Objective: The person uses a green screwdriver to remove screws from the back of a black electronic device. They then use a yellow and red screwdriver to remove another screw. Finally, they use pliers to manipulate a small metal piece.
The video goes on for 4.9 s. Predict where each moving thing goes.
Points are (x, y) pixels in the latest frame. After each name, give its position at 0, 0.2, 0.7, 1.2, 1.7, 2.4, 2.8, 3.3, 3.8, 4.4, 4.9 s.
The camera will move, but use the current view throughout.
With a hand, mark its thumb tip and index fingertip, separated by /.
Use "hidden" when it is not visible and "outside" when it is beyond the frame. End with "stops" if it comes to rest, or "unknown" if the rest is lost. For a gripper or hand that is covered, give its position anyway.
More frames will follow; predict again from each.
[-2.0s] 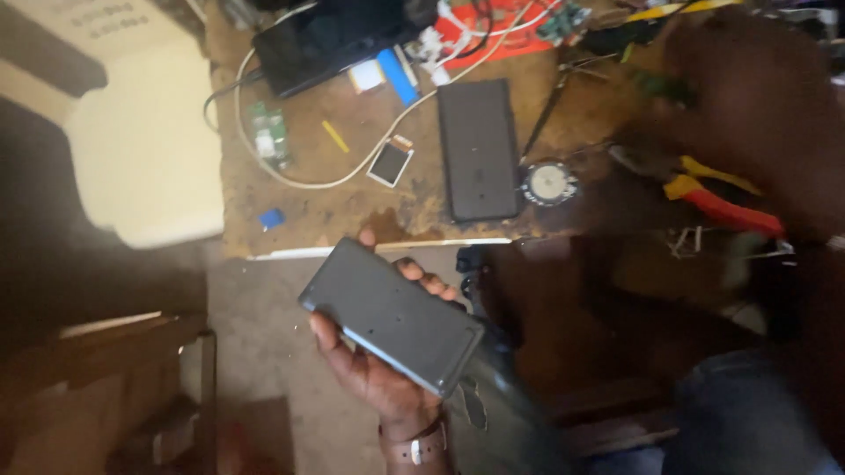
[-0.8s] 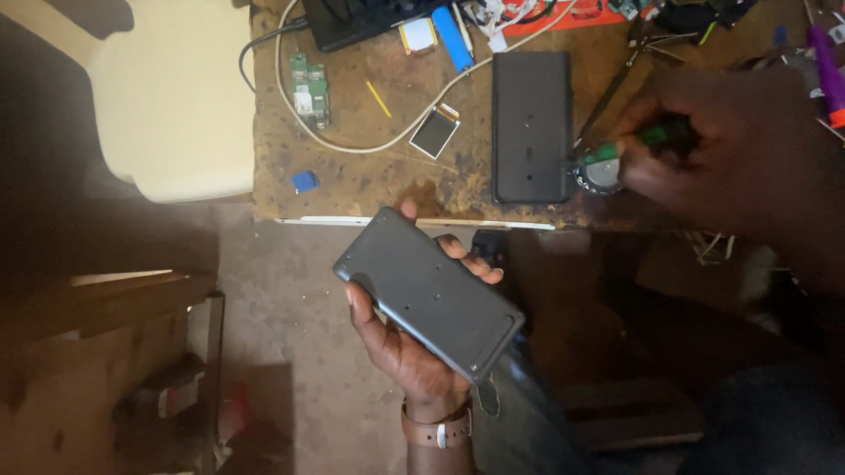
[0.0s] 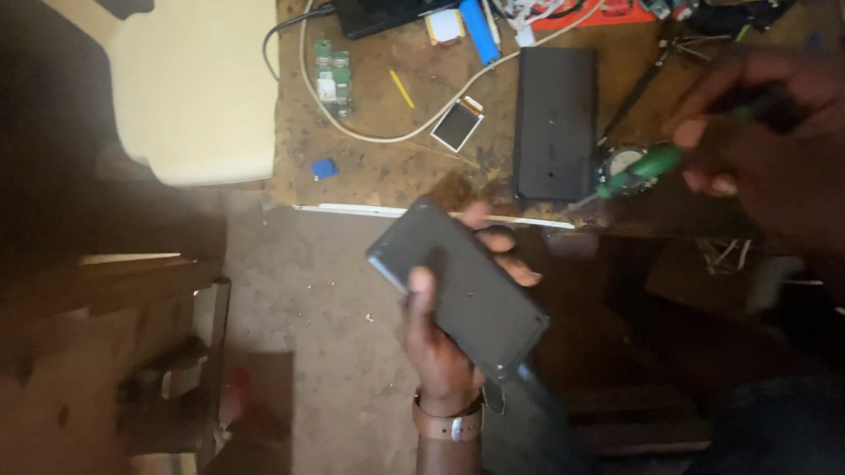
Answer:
dark gray rectangular device with screw holes: (458, 288) (458, 286) (445, 282) (447, 285) (477, 289) (474, 293) (475, 292) (472, 290) (471, 291) (473, 290) (468, 285)
green-handled screwdriver: (667, 157) (655, 140) (611, 152) (618, 153) (637, 185) (638, 200) (637, 200) (643, 204) (630, 266) (615, 267) (594, 290)
left hand: (418, 275)/(476, 214) (438, 266)/(472, 214) (424, 264)/(452, 212) (430, 264)/(460, 214) (474, 296)/(512, 207) (471, 301)/(518, 212) (471, 301)/(519, 212) (429, 295)/(507, 203) (401, 290)/(514, 206) (405, 288)/(516, 207) (418, 287)/(505, 207)
right hand: (672, 123)/(679, 125) (661, 108)/(675, 109) (598, 149)/(603, 147) (619, 143)/(621, 143) (644, 157)/(651, 159) (647, 180)/(652, 174) (645, 185)/(648, 179) (654, 190)/(654, 188) (639, 273)/(625, 253) (619, 273)/(611, 251) (597, 322)/(586, 286)

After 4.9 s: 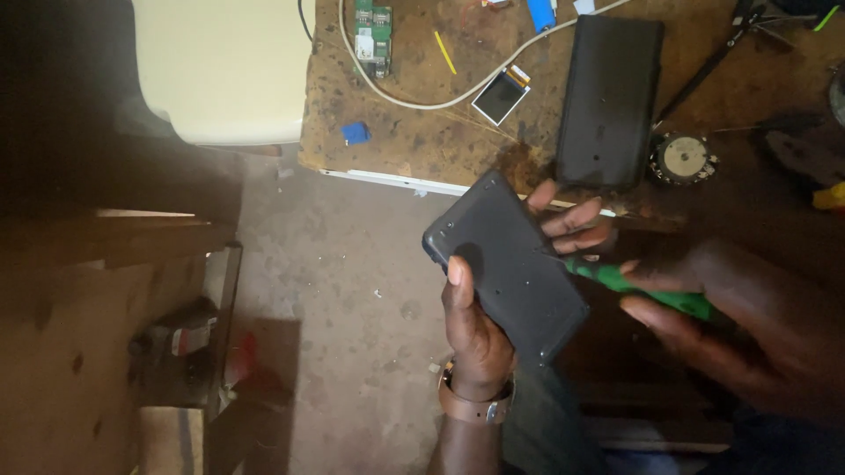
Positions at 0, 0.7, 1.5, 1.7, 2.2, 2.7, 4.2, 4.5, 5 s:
dark gray rectangular device with screw holes: (507, 268) (503, 271) (497, 269) (496, 263) (508, 271) (502, 258) (489, 262) (485, 263) (506, 273)
green-handled screwdriver: (640, 284) (608, 267) (587, 261) (617, 252) (622, 271) (631, 257) (621, 95) (666, 83) (630, 204)
left hand: (458, 265)/(552, 188) (447, 266)/(548, 191) (441, 261)/(522, 196) (440, 253)/(501, 205) (453, 257)/(517, 202) (455, 256)/(514, 196) (422, 248)/(515, 186) (417, 247)/(513, 186) (421, 256)/(544, 191)
right hand: (641, 317)/(632, 279) (602, 287)/(543, 245) (599, 284)/(562, 230) (604, 275)/(556, 237) (599, 298)/(562, 243) (593, 274)/(586, 253) (605, 110)/(607, 96) (631, 107)/(631, 116) (578, 225)/(579, 216)

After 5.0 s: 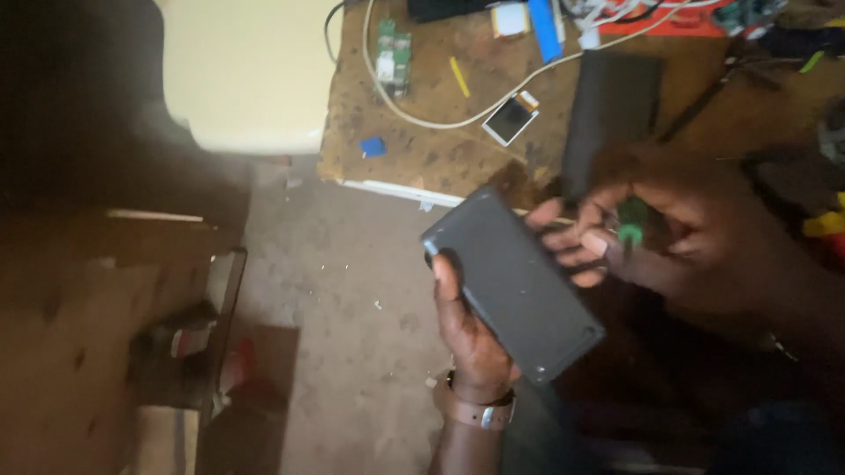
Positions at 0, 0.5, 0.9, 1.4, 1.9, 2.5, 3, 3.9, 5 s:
dark gray rectangular device with screw holes: (514, 282) (540, 282) (538, 276) (540, 280) (542, 286) (551, 287) (504, 293) (430, 126) (457, 112)
green-handled screwdriver: (631, 222) (552, 310) (544, 324) (560, 302) (559, 274) (563, 312) (793, 94) (760, 111) (760, 111)
left hand: (434, 263)/(551, 208) (462, 266)/(540, 262) (465, 260)/(539, 236) (463, 251)/(532, 224) (464, 245)/(528, 260) (474, 270)/(552, 269) (441, 281)/(529, 225) (411, 89)/(407, 71) (416, 96)/(393, 78)
right hand: (583, 239)/(584, 231) (518, 292)/(509, 306) (515, 309)/(511, 303) (536, 294)/(516, 284) (553, 286)/(527, 277) (548, 311)/(531, 302) (731, 112)/(748, 120) outside outside

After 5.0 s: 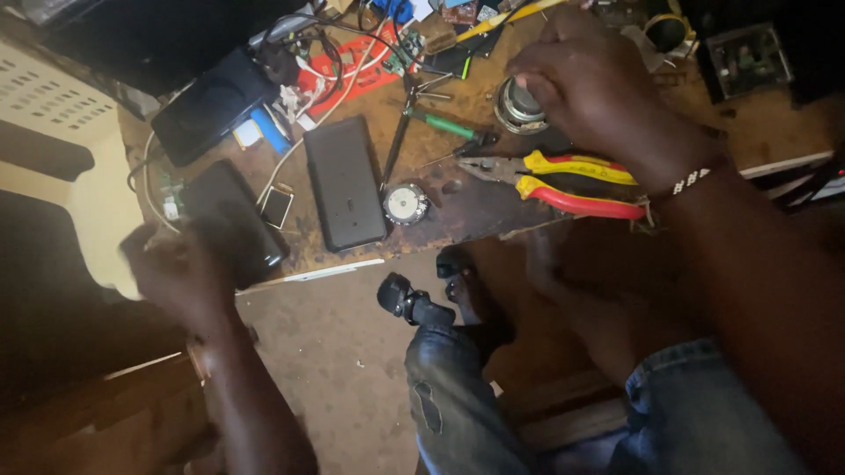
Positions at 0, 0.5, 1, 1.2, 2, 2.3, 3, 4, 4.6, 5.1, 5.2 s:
red and yellow pliers: (535, 175) (535, 175) (535, 175) (535, 175) (545, 176) (535, 182) (403, 350) (399, 355) (404, 351) (408, 347) (410, 347)
small metal screw: hidden hidden (379, 350) (376, 346) hidden hidden (350, 328) (345, 332) (343, 335) (350, 336) (351, 336)
left hand: (187, 232)/(166, 226) (403, 327)/(408, 311) (368, 362)/(364, 342) (370, 352)/(359, 346) (360, 336)/(361, 330) (343, 339)/(346, 332) (350, 337)/(343, 328) (350, 340)/(340, 334) (344, 340)/(333, 336) (349, 341)/(339, 336) (350, 342)/(342, 336)
right hand: (524, 77)/(509, 68) (453, 155)/(448, 163) (401, 355)/(367, 299) (398, 350)/(365, 292) (562, 207)/(558, 137) (544, 200)/(535, 61) (439, 401)/(413, 354) (432, 392)/(403, 345) (436, 388)/(413, 351) (445, 388)/(417, 334) (448, 389)/(418, 339)

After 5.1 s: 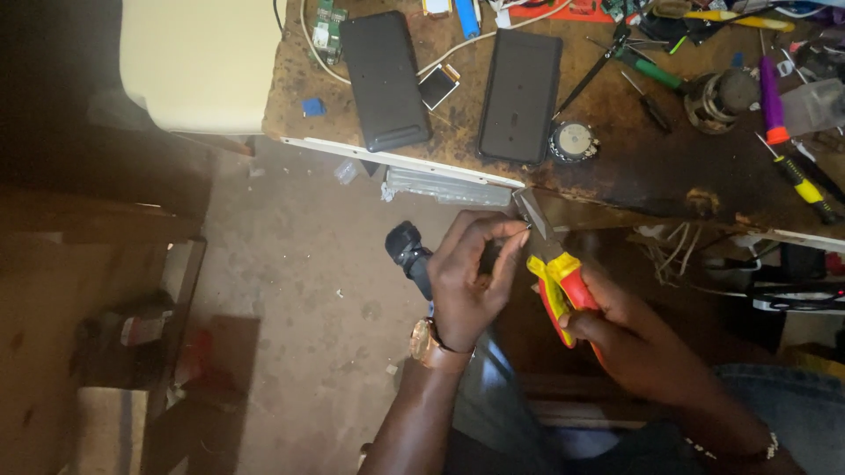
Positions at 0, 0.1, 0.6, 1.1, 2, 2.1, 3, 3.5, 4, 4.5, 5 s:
small metal screw: (529, 228) (531, 229) (532, 227) (527, 226) (528, 232) (525, 232) (537, 235) (531, 232) (524, 229) (517, 225) (509, 221)
left hand: (523, 233)/(518, 224) (525, 234)/(521, 225) (526, 239)/(520, 224) (525, 235)/(520, 226) (525, 237)/(522, 232) (522, 237)/(518, 232) (528, 236)/(526, 229) (518, 234)/(525, 230) (502, 219)/(506, 224) (493, 221)/(497, 224) (500, 220)/(498, 227)
right hand: (567, 318)/(536, 263) (568, 319)/(535, 269) (572, 314)/(536, 268) (568, 319)/(538, 274) (574, 344)/(538, 291) (574, 345)/(540, 299) (540, 317)/(536, 307) (533, 302)/(543, 318) (535, 296)/(540, 285) (526, 308)/(524, 292) (528, 310)/(520, 287)

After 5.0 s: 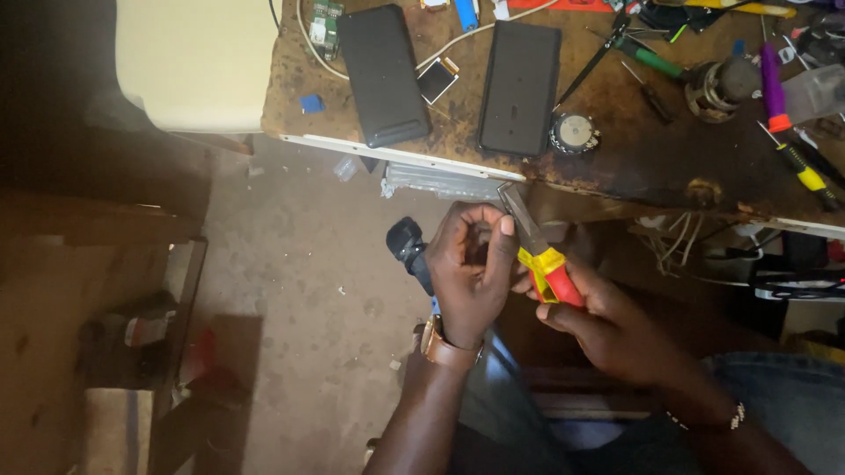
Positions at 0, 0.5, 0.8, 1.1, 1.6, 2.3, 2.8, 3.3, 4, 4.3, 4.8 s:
left hand: (500, 215)/(498, 221) (501, 214)/(499, 221) (497, 216)/(500, 219) (491, 215)/(503, 224) (500, 216)/(510, 231) (504, 219)/(504, 236) (505, 219)/(504, 232) (507, 218)/(502, 238) (501, 217)/(512, 235) (517, 229)/(511, 226) (520, 217)/(513, 243)
right hand: (530, 304)/(521, 281) (539, 308)/(526, 294) (541, 309)/(527, 291) (543, 308)/(528, 288) (541, 304)/(528, 281) (544, 311)/(524, 285) (546, 316)/(526, 287) (547, 312)/(517, 284) (555, 311)/(527, 283) (557, 308)/(540, 291) (553, 308)/(546, 293)

